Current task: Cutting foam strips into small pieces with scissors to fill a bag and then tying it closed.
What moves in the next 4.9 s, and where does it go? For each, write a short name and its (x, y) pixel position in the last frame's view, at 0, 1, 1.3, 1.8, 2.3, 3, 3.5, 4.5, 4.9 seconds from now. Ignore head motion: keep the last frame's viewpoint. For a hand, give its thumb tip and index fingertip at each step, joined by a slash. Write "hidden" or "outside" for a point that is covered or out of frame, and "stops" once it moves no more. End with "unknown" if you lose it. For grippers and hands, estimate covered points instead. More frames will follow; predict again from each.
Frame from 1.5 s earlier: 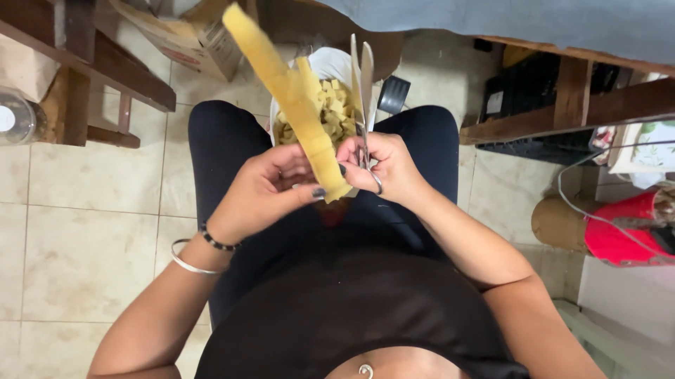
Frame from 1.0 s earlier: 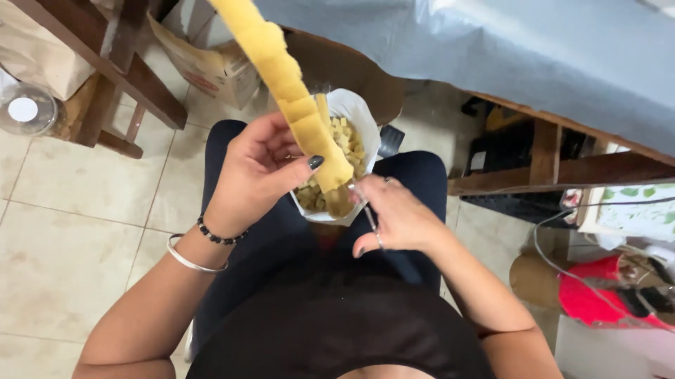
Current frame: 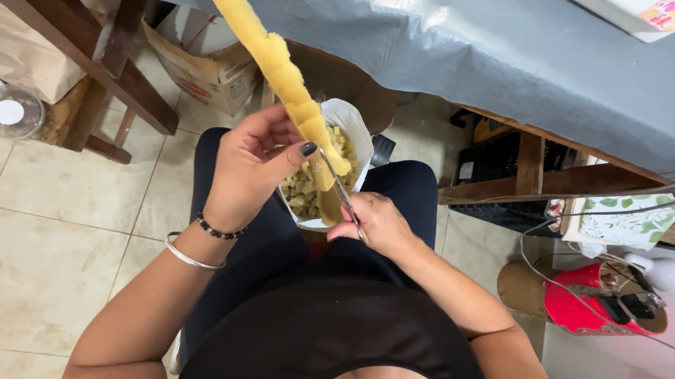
metal scissors: (342, 191) (339, 187) (338, 192) (335, 186) (337, 183) (333, 186) (332, 180) (333, 179) (334, 174)
long yellow foam strip: (290, 89) (300, 103) (294, 109) (309, 130) (310, 125) (310, 131) (318, 148) (316, 155) (312, 153)
left hand: (315, 148)/(302, 109) (323, 163)/(308, 118) (314, 152)/(304, 116) (321, 165)/(314, 129) (302, 142)/(287, 103) (305, 138)/(295, 134) (320, 158)/(312, 154) (305, 160)/(306, 160) (330, 170)/(338, 153)
right hand: (330, 237)/(348, 220) (328, 233)/(348, 217) (330, 247)/(344, 221) (329, 240)/(341, 215) (329, 235)/(346, 218) (327, 245)/(338, 217) (324, 235)/(337, 210) (327, 234)/(343, 214) (332, 239)/(343, 219)

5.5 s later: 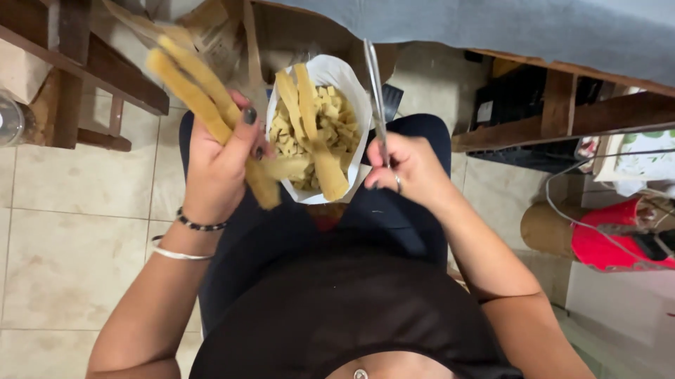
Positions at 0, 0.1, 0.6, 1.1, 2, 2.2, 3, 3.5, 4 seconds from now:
metal scissors: (379, 116) (385, 124) (373, 123) (398, 147) (393, 137) (386, 114) (396, 115) (383, 124) (333, 141)
long yellow foam strip: (214, 114) (236, 108) (297, 118) (253, 114) (303, 148) (314, 155) (328, 147) (333, 167) (208, 182)
pair of yellow foam strips: (311, 128) (311, 128) (322, 134) (297, 110) (334, 119) (360, 146) (358, 144) (352, 151) hidden
left hand: (255, 114)/(252, 104) (280, 114)/(273, 102) (330, 123)/(297, 111) (322, 129)/(282, 83) (340, 175)/(320, 130) (338, 167)/(335, 143) (353, 181)/(338, 117) (353, 174)/(355, 127) (267, 158)/(273, 154)
right hand: (361, 186)/(376, 171) (367, 177)/(371, 159) (347, 156)/(357, 145) (357, 183)/(365, 146) (342, 202)/(351, 133) (342, 179)/(352, 130) (342, 167)/(360, 131) (350, 160)/(362, 128) (294, 201)/(302, 138)

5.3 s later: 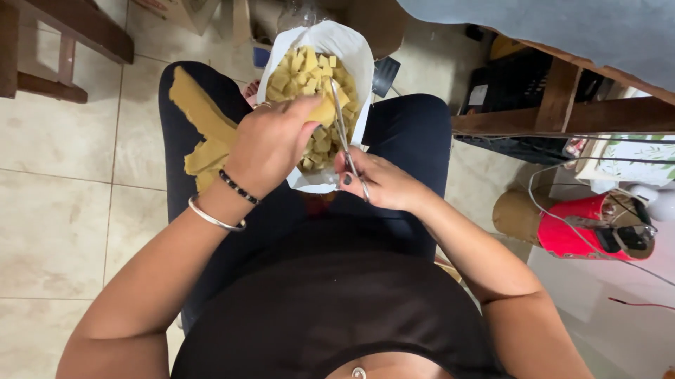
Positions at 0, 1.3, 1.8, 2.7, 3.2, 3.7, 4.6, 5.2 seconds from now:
metal scissors: (345, 142) (334, 146) (344, 149) (337, 153) (337, 153) (347, 170) (355, 164) (338, 154)
long yellow foam strip: (234, 137) (233, 139) (228, 133) (231, 143) (229, 148) (263, 183) (258, 176) (267, 181)
left hand: (318, 124)/(315, 100) (320, 131)/(315, 115) (310, 124)/(313, 107) (297, 144)/(301, 124) (300, 152)/(290, 135) (326, 167)/(310, 170) (316, 155)/(310, 150) (323, 160)/(325, 148)
right hand: (337, 179)/(336, 169) (332, 185)/(336, 182) (346, 184)/(347, 190) (335, 186)/(340, 190) (336, 186)/(344, 191) (339, 218)/(348, 179) (353, 206)/(359, 181) (335, 191)/(355, 178)

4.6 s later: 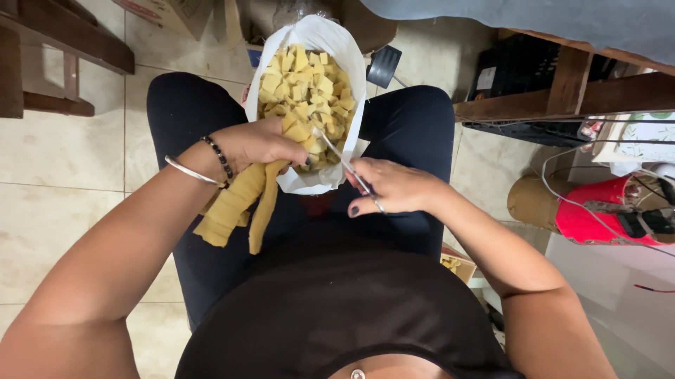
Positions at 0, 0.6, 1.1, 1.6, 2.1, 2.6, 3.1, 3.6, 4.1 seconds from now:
metal scissors: (347, 166) (329, 157) (352, 132) (362, 101) (368, 96) (339, 164) (325, 151) (333, 164) (325, 159)
long yellow foam strip: (250, 184) (262, 189) (259, 186) (239, 148) (291, 187) (289, 184) stops
left hand: (307, 159)/(302, 155) (316, 163)/(318, 151) (320, 173)/(323, 141) (322, 174)/(316, 129) (309, 154)/(303, 139) (309, 140)/(304, 128) (297, 138)/(293, 140) (305, 141)/(300, 110) (301, 147)/(287, 118)
right hand: (346, 210)/(352, 183) (328, 196)/(349, 180) (337, 179)/(342, 154) (323, 148)/(329, 131) (331, 143)/(336, 125) (334, 212)/(345, 183) (326, 188)/(343, 184) (334, 208)/(341, 189) (326, 197)/(343, 192)

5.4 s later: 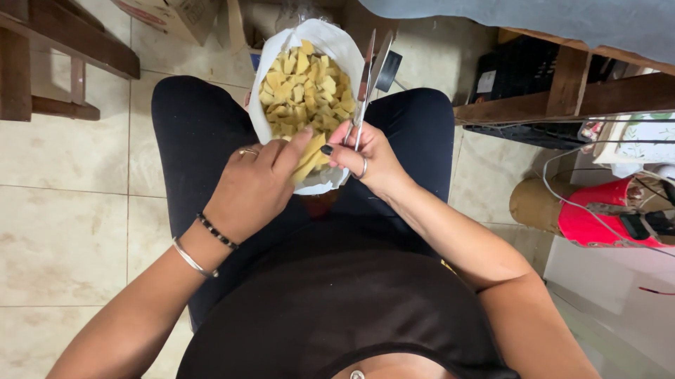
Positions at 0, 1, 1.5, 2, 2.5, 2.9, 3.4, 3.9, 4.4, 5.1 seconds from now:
metal scissors: (363, 100) (343, 164) (332, 151) (334, 159) (341, 152) (357, 101) (363, 103) (366, 104) (336, 154) (337, 152)
long yellow foam strip: (304, 158) (310, 139) (295, 141) (307, 142) (300, 141) (323, 157) (316, 162) (308, 147) (303, 139) (283, 123)
left hand: (286, 171)/(299, 139) (312, 149)/(306, 133) (296, 145)/(284, 146) (316, 150)/(302, 143) (313, 154)/(297, 133) (314, 156)/(324, 98) (314, 176)/(315, 146) (302, 158)/(303, 146) (307, 143)/(305, 129) (289, 125)/(279, 114)
right hand: (327, 151)/(331, 141) (340, 206)/(348, 189) (337, 189)/(347, 189) (335, 200)/(345, 191) (342, 192)/(348, 185) (323, 156)/(325, 132) (326, 155)/(329, 140) (340, 152)/(338, 133) (332, 202)/(338, 186) (336, 187)/(342, 192)

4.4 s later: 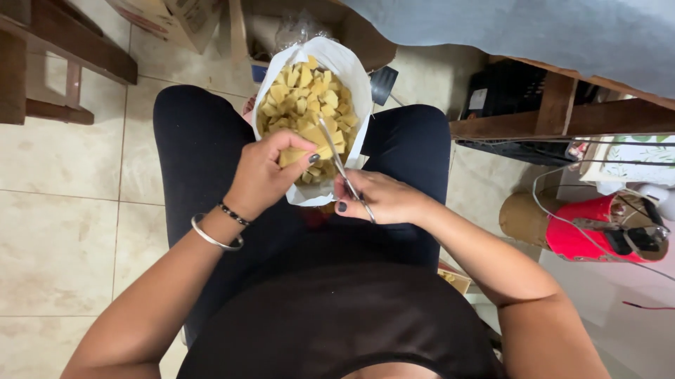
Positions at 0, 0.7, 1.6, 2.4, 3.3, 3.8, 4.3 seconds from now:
metal scissors: (340, 165) (340, 163) (332, 163) (328, 167) (350, 122) (387, 144) (391, 155)
long yellow foam strip: (308, 149) (287, 133) (290, 145) (296, 144) (310, 159) (322, 150) (327, 145)
left hand: (312, 154)/(310, 141) (294, 136)/(284, 124) (298, 149)/(298, 133) (311, 154)/(304, 132) (319, 166)/(335, 133) (319, 166)/(303, 159) (326, 151)/(317, 148)
right hand: (335, 212)/(340, 197) (339, 197)/(343, 202) (330, 201)/(337, 204) (327, 203)/(333, 205) (329, 151)/(330, 140) (366, 190)/(373, 171) (372, 198)/(376, 175)

